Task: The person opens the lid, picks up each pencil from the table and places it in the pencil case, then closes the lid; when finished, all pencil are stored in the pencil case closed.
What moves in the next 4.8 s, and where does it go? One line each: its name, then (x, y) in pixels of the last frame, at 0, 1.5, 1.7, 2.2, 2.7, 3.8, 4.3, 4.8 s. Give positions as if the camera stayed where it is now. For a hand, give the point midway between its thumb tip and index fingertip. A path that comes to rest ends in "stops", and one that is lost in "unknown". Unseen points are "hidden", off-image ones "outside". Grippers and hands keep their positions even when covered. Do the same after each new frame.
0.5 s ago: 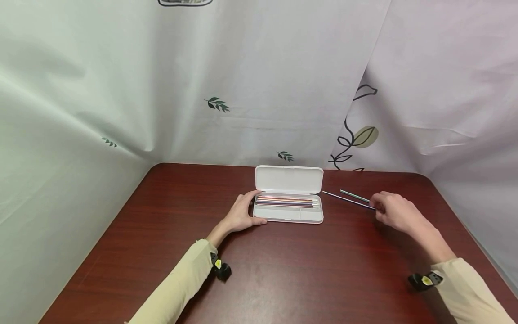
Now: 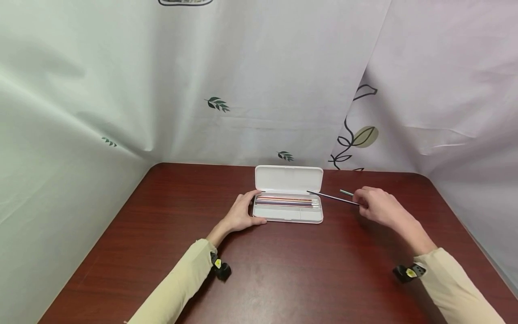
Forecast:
dark blue pencil: (338, 199) (286, 197) stops
teal green pencil: (350, 193) (350, 193) (350, 193) (350, 193) (350, 193) (370, 201) stops
right hand: (359, 207) (309, 200) (307, 200) (306, 197) (357, 199) (391, 212) stops

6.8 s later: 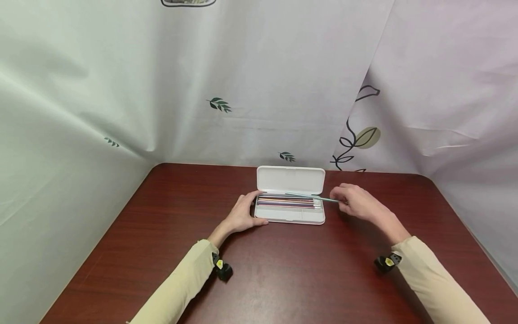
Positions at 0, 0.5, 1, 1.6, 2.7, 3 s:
teal green pencil: (317, 198) (303, 196) (291, 196) stops
right hand: (337, 203) (325, 202) (314, 201) (306, 201) (318, 167) (317, 170)

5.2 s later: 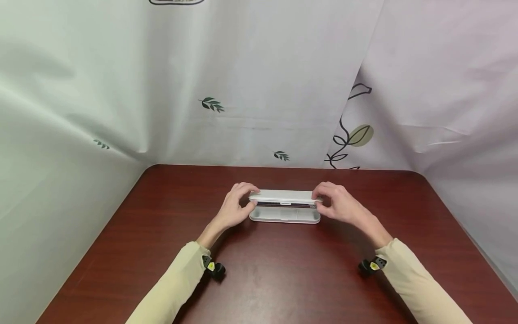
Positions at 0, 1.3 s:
left hand: (253, 199) (255, 216)
right hand: (315, 203) (310, 218)

